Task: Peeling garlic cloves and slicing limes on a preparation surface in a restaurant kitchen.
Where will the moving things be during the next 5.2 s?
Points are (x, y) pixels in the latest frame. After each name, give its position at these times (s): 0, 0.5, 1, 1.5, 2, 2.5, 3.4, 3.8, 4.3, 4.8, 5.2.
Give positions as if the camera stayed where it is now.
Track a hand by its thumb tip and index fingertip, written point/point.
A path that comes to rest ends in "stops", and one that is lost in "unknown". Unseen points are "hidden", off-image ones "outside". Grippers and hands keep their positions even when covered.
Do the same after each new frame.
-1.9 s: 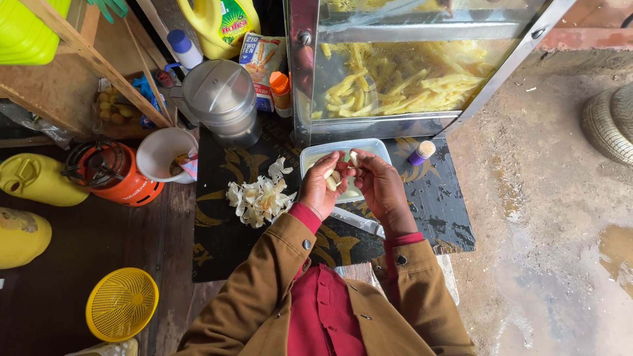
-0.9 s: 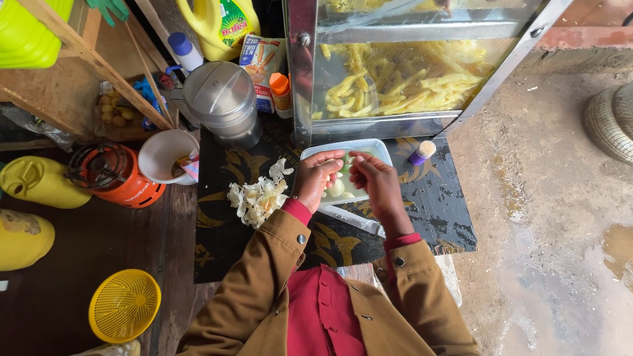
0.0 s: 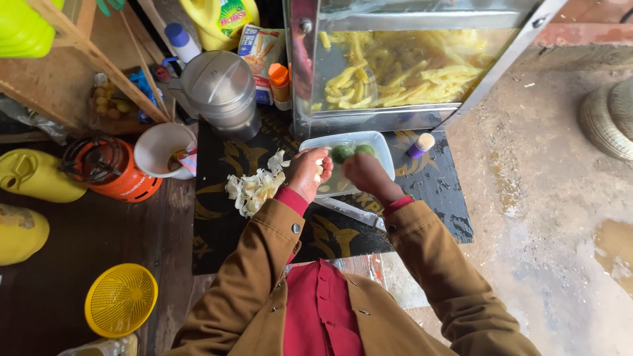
bunch of peeled garlic cloves: (319, 169) (338, 169) (318, 164) (305, 161) (299, 158) (292, 159) (308, 162) (328, 159) (341, 156) (354, 153) (365, 151)
left hand: (329, 152)/(326, 153) (349, 161)/(346, 150) (322, 140)/(322, 146) (309, 138)/(309, 138) (295, 133)/(305, 139) (286, 136)/(295, 139) (289, 139)/(309, 135) (278, 134)/(315, 127) (313, 148)/(316, 142) (317, 172)/(321, 165) (328, 164)/(330, 165)
right hand: (349, 171)/(347, 172) (352, 158)/(346, 151) (347, 171)/(340, 164) (313, 192)/(312, 180) (345, 180)/(349, 179) (317, 175)/(319, 167) (327, 129)/(321, 140) (330, 140)/(326, 146) (331, 164)/(323, 162) (327, 156)/(327, 150) (351, 153)/(352, 147)

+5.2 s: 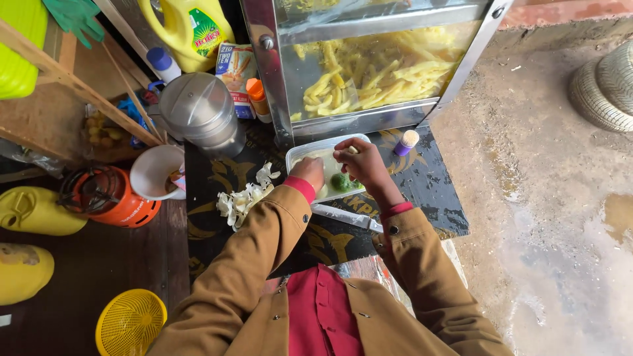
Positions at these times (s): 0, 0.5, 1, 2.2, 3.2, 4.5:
bunch of peeled garlic cloves: (348, 152) (355, 151) (362, 152) (353, 157) (350, 157) (362, 156)
left hand: (316, 169)/(319, 169) (322, 166)/(318, 162) (340, 160)/(332, 167) (324, 169)/(323, 164) (307, 118)/(327, 114) (328, 156)/(326, 151)
right hand: (335, 155)/(336, 149) (340, 149)/(343, 146) (347, 149)/(350, 146) (348, 143)/(350, 142) (355, 137)/(342, 140) (360, 139)/(356, 137)

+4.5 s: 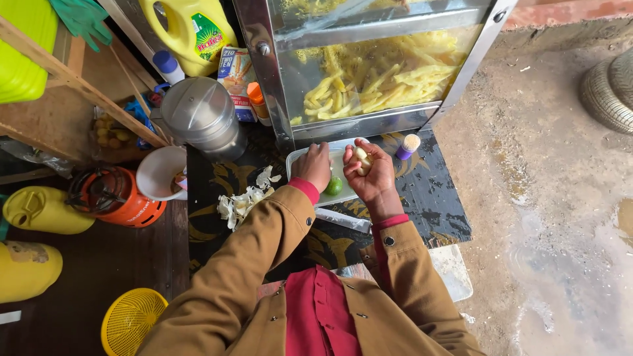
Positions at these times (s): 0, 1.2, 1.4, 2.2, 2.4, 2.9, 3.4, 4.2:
bunch of peeled garlic cloves: (362, 160) (369, 166) (369, 165) (345, 168) (347, 166) (355, 160) (372, 157) (379, 154)
left hand: (328, 161)/(327, 155) (339, 164)/(336, 164) (334, 172)/(339, 172) (326, 117)/(341, 141) (337, 116)/(353, 128) (311, 129)/(324, 134) (340, 162)/(342, 159) (324, 160)/(326, 150)
right hand: (360, 144)/(356, 141) (366, 149)/(363, 146) (365, 149)/(361, 147) (353, 152)/(345, 154) (355, 148)/(345, 150) (361, 145)/(351, 138) (377, 142)/(370, 135) (376, 140)/(375, 133)

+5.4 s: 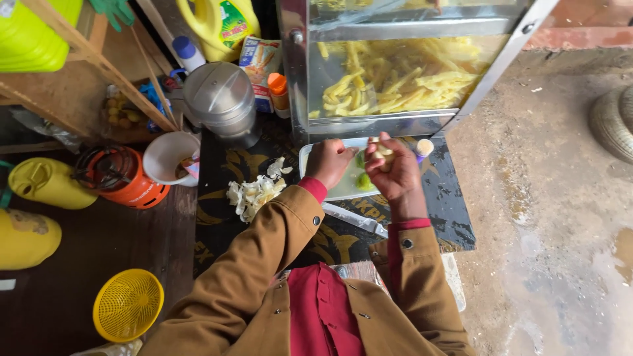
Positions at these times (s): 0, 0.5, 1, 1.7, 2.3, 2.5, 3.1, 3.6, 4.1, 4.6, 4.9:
bunch of peeled garlic cloves: (383, 153) (405, 151) (384, 151) (381, 161) (351, 165) (311, 170) hidden hidden (230, 104) stops
clear food processor lid: (218, 91) (218, 91) (218, 91) (218, 91) (221, 86) (221, 87) (128, 111) (163, 101) (321, 139) (263, 165) (206, 185)
left hand: (353, 153)/(346, 162) (371, 176)/(376, 164) (353, 137)/(356, 140) (357, 173)/(358, 162) (225, 86)/(206, 79) (222, 88)/(208, 85) (111, 119)/(117, 124) (146, 109)/(151, 108) (318, 146)/(299, 127) (262, 166)/(246, 153) (205, 180)/(186, 179)
right hand: (380, 141)/(382, 135) (407, 139)/(408, 132) (391, 133)/(381, 131) (388, 145)/(382, 144) (354, 149)/(349, 147) (313, 151)/(306, 151) (216, 70)/(218, 68) (220, 87)/(216, 83) (360, 150)/(354, 143) (390, 172)/(386, 163) (374, 170)/(370, 162)

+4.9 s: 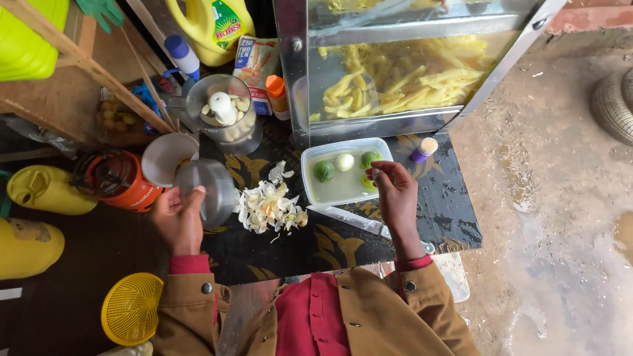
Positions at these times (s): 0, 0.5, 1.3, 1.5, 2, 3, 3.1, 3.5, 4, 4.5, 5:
clear food processor lid: (206, 193) (211, 175) (215, 178) stops
metal kitchen knife: (370, 225) (370, 225) (370, 225) (370, 225) (370, 225) (394, 187) (383, 186) (385, 189) (380, 182) (390, 181) (360, 152)
small peeled white onion: (344, 162) (344, 162) (333, 166) (330, 169) (318, 176) hidden hidden hidden hidden hidden (310, 171)
left hand: (204, 188)/(185, 187) (213, 169)/(190, 169) (308, 187)/(308, 186) (309, 188)/(310, 187) (319, 158)/(322, 162) (347, 179)/(351, 164) (346, 183)/(357, 171) (345, 174)/(343, 170) (361, 175)/(360, 179) (346, 158)/(345, 153) (328, 182)/(321, 161)
right hand: (375, 172)/(371, 164) (386, 179)/(381, 169) (340, 174)/(332, 163) (338, 173)/(333, 161) (341, 175)/(335, 153) (412, 196)/(400, 188) (396, 193)/(385, 184) (396, 194)/(382, 178) (375, 182)/(382, 184) (347, 179)/(351, 175) (357, 146)/(362, 145)

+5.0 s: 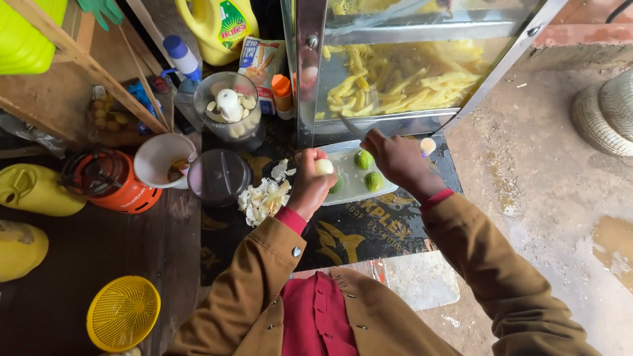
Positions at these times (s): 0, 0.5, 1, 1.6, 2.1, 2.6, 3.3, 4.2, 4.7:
metal kitchen knife: (376, 148) (390, 177) (517, 290) (409, 262) stops
small peeled white onion: (323, 167) (345, 222) (344, 233) (362, 230) (364, 232) (367, 233) (374, 230) stops
left hand: (334, 181)/(327, 161) (351, 237)/(347, 215) (348, 241)/(345, 227) (357, 239)/(356, 224) (369, 239)/(364, 228) (367, 239)/(362, 231) (368, 237)/(366, 228) (369, 242)/(367, 231) (374, 242)/(368, 232)
right hand: (364, 147)/(368, 146) (395, 161)/(402, 149) (535, 287)/(538, 285) (389, 270)/(391, 274) (394, 272)/(398, 277) (399, 274)/(399, 277) (406, 276)/(404, 280) (398, 274)/(399, 276) (399, 273)/(397, 270)

